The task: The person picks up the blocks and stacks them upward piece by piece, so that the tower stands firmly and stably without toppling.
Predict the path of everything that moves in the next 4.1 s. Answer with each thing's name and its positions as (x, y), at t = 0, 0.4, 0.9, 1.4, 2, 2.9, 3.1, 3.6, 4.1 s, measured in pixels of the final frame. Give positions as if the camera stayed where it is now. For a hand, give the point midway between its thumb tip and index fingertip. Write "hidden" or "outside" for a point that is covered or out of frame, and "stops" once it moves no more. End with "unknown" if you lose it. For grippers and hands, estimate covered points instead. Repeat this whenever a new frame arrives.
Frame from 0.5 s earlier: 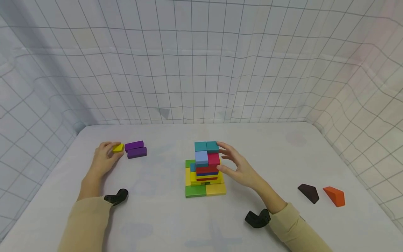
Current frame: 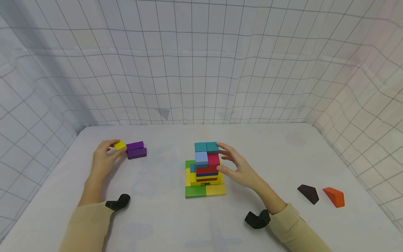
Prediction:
yellow cube block: (120, 146) (165, 138) (213, 155) stops
left hand: (117, 144) (161, 138) (210, 157) (210, 159) (197, 154) (193, 155) (176, 149) (129, 155) (128, 156)

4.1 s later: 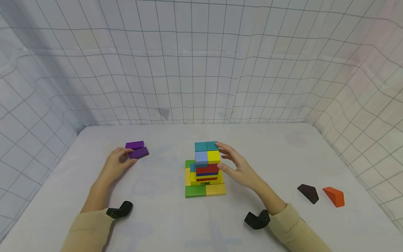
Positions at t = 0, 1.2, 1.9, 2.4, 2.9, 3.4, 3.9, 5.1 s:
dark purple rectangular block: (139, 153) (205, 142) stops
bright purple rectangular block: (135, 145) (135, 145) (135, 145) (135, 145) (134, 146) (135, 147) (162, 133) (208, 154)
left hand: (128, 155) (193, 144) (194, 145) (167, 132) (130, 145) (128, 146) (153, 136) (199, 158)

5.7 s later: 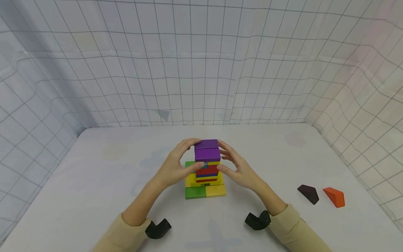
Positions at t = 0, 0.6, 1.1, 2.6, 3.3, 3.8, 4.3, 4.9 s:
dark brown triangular block: (309, 194) (309, 194) (309, 194) (308, 193) (258, 147) (206, 138) stops
right hand: (212, 154) (211, 151) (209, 151) (300, 193) (254, 149) (201, 135) (197, 136) (259, 142)

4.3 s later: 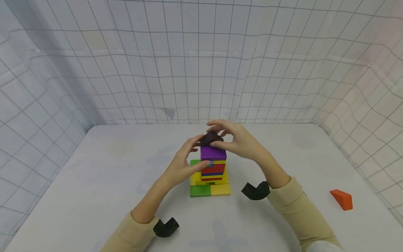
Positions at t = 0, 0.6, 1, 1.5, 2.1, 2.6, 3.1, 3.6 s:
orange triangular block: (343, 199) (343, 199) (343, 199) (341, 197) (295, 161) (224, 147) (214, 151) (211, 150)
right hand: (204, 135) (265, 142) (323, 177) (334, 198) (292, 165) (226, 151) (213, 151) (211, 150)

